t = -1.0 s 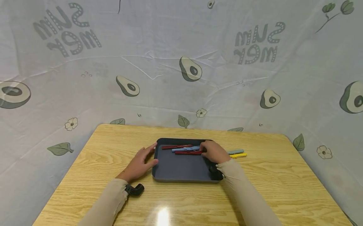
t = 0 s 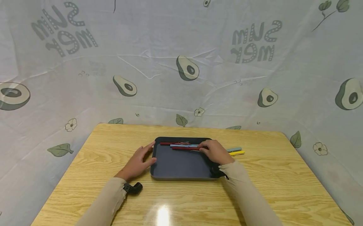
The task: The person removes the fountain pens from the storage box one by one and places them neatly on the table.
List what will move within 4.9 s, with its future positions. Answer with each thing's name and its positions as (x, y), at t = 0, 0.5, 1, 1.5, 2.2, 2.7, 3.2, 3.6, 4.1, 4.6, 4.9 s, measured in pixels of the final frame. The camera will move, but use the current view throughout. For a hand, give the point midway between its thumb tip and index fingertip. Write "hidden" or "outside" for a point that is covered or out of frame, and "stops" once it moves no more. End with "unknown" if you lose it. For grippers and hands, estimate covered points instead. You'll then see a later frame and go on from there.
red fountain pen: (187, 149) (186, 149) (186, 149) (186, 148) (189, 150) (193, 150) (205, 150) (218, 149) (231, 152) (236, 158) (235, 160)
right hand: (202, 149) (202, 150) (202, 149) (202, 148) (205, 149) (211, 151) (222, 151) (236, 152) (248, 155) (253, 160) (251, 161)

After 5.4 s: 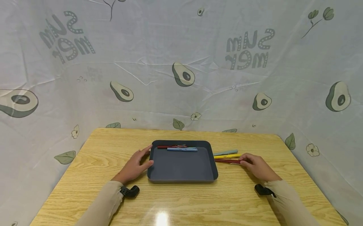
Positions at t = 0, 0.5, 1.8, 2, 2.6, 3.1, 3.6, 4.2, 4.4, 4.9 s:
red fountain pen: (229, 161) (229, 160) (222, 168) stops
right hand: (242, 162) (242, 160) (216, 143) (214, 145) (211, 147) (210, 148) (209, 149) (203, 149) (198, 149) (195, 153)

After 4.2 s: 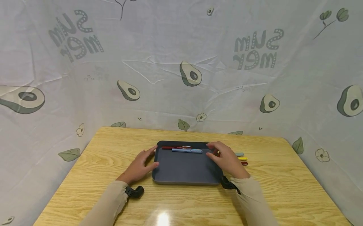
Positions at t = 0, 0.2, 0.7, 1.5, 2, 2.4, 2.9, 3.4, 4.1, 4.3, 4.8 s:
light blue fountain pen: (187, 151) (187, 151) (187, 150) (188, 153) (189, 152) (188, 153) (191, 154) (195, 153) (199, 152) (201, 151) (204, 149)
right hand: (209, 150) (204, 150) (200, 154) (202, 156) (203, 154) (202, 154) (207, 155) (212, 154) (217, 153) (218, 152) (220, 151)

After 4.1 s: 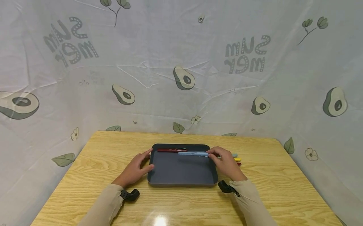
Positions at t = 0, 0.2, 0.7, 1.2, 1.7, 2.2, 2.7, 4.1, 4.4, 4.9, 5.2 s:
light blue fountain pen: (194, 154) (195, 153) (198, 151) (205, 148) (208, 148) (209, 146) (215, 145) (225, 148) stops
right hand: (211, 154) (212, 153) (214, 152) (220, 151) (223, 151) (224, 150) (230, 146) (235, 149) stops

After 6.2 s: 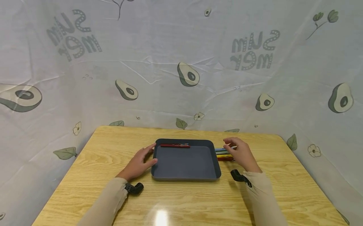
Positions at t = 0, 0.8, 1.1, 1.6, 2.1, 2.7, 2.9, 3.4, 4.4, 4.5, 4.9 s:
right hand: (227, 143) (224, 144) (224, 145) (222, 145) (219, 146) (198, 143) (192, 143) (189, 146) (190, 152) stops

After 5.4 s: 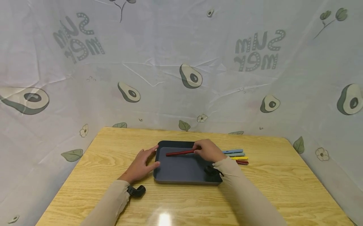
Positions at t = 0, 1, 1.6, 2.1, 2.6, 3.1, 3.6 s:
red fountain pen: (181, 153) (199, 155) (209, 155) (216, 156) (224, 156) (232, 159) (239, 163)
right hand: (197, 152) (215, 156) (226, 158) (234, 160) (243, 160) (250, 164) (256, 167)

